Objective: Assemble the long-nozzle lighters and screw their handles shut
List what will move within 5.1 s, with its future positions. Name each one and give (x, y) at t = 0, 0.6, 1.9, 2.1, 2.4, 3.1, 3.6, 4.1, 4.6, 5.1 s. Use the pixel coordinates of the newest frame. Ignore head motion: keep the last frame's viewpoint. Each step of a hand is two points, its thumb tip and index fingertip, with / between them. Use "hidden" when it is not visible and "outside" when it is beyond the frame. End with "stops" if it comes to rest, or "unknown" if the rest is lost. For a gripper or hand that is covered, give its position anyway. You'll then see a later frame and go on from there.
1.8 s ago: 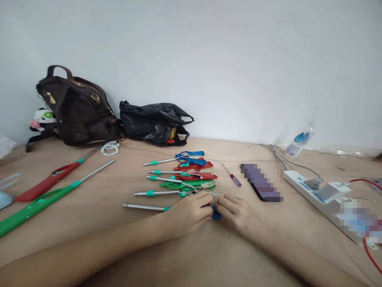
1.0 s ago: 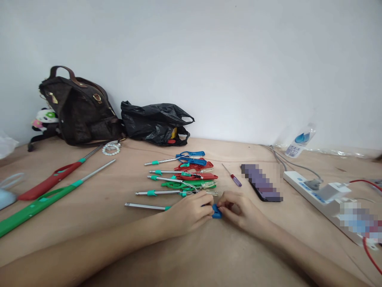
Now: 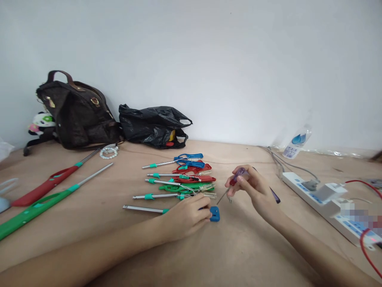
small purple-handled screwdriver: (232, 183) (229, 191) (225, 192) (223, 193) (220, 197) (222, 196) (223, 198) (224, 199) (226, 197) (224, 196)
right hand: (238, 176)/(235, 176) (234, 187)/(228, 187) (227, 186)/(223, 187) (219, 191)/(219, 191) (216, 192)/(217, 195) (221, 196)/(224, 196) (214, 196)/(223, 194) (221, 198)/(225, 201) (225, 195)/(219, 193) (223, 192)/(221, 192)

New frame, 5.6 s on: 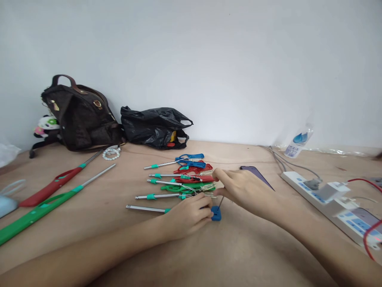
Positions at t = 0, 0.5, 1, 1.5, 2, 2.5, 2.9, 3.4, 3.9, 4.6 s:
right hand: (221, 188)/(221, 187) (225, 190)/(222, 193) (226, 192)/(223, 194) (226, 189)/(234, 192) (226, 191)/(228, 192) (227, 192)/(227, 195) (230, 189)/(231, 196) (229, 187)/(233, 193) (226, 187)/(225, 191) (226, 195)/(224, 198)

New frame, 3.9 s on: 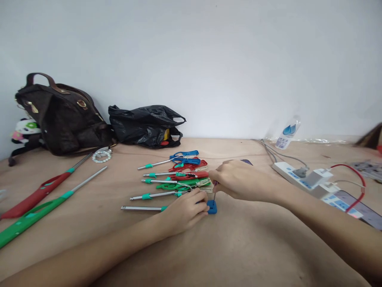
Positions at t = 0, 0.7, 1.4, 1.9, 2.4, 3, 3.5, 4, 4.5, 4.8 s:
small purple-handled screwdriver: (215, 187) (215, 191) (228, 155) (219, 169) stops
blue long-nozzle lighter: (182, 209) (182, 209) (181, 211) (182, 217) (184, 219) (184, 223) (182, 226) stops
green lighter handle half-shell: (195, 183) (195, 183) (195, 183) (195, 183) (195, 183) (195, 183) (189, 177) (188, 175) (192, 172) (199, 167)
metal nozzle with wires and gas tank: (166, 194) (166, 194) (166, 194) (166, 194) (166, 194) (173, 194) (172, 186) (171, 183) stops
left hand: (208, 211)/(206, 216) (208, 212)/(205, 216) (208, 213)/(205, 217) (207, 221)/(205, 224) (206, 215)/(205, 212) (174, 191)/(172, 191) (176, 182)/(176, 182) (175, 176)/(175, 180) (173, 173)/(175, 177) (171, 172)/(173, 175)
right hand: (220, 182)/(219, 185) (220, 190)/(218, 193) (231, 155)/(228, 156) (214, 181)/(210, 184) (209, 189)/(204, 190) (209, 233)/(203, 218) (205, 179)/(202, 181) (205, 173)/(203, 174) (213, 166)/(210, 169) (217, 154)/(218, 160)

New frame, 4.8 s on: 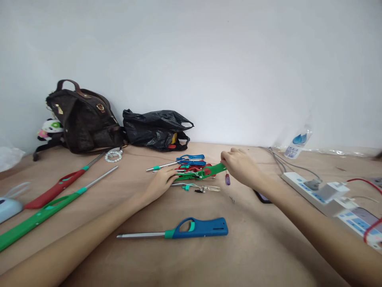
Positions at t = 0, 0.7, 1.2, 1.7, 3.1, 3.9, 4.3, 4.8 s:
green lighter handle half-shell: (206, 171) (202, 203) stops
metal nozzle with wires and gas tank: (179, 185) (180, 184) (183, 185) (184, 178) (182, 188) (181, 194) (179, 198) (179, 198)
left hand: (178, 175)/(179, 178) (177, 177)/(180, 177) (179, 183)/(181, 186) (181, 178)/(186, 182) (181, 187)/(182, 189) (177, 192)/(182, 194) (178, 197)/(177, 201) (179, 198)/(179, 201)
right hand: (224, 160)/(225, 166) (217, 191)/(215, 196) (214, 188)/(212, 189) (219, 183)/(218, 183) (214, 198)/(211, 197) (215, 198)/(212, 196) (213, 203)/(212, 203) (216, 201)/(214, 204)

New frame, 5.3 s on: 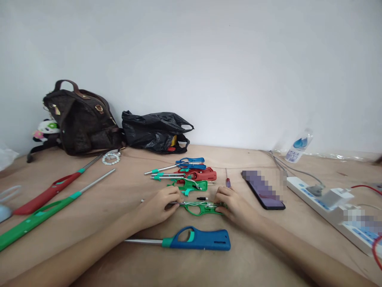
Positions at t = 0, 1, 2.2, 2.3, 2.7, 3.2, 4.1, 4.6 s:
small teal lighter trigger: (187, 192) (187, 192) (195, 189) (197, 188) (199, 195) (197, 201) (192, 206) (193, 204)
left hand: (178, 202)/(180, 208) (178, 204)/(180, 209) (196, 195)/(199, 187) (200, 197)/(203, 185) (201, 199)/(195, 196) (199, 199)/(200, 201) (197, 212)/(196, 208) (192, 205)/(194, 207)
right hand: (218, 207)/(217, 208) (207, 193)/(204, 198) (214, 207)/(213, 209) (213, 206)/(212, 208) (213, 205)/(212, 207) (212, 205)/(211, 209) (210, 210)/(211, 213) (207, 211)/(205, 211)

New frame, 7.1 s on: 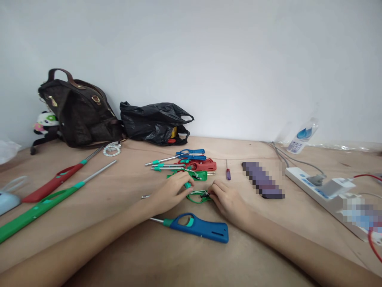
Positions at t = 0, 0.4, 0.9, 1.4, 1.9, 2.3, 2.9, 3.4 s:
small teal lighter trigger: (188, 186) (191, 184) (193, 191) (197, 195) stops
left hand: (192, 187)/(193, 189) (191, 183)/(196, 186) (194, 193)/(200, 189) (196, 193)/(202, 195) stops

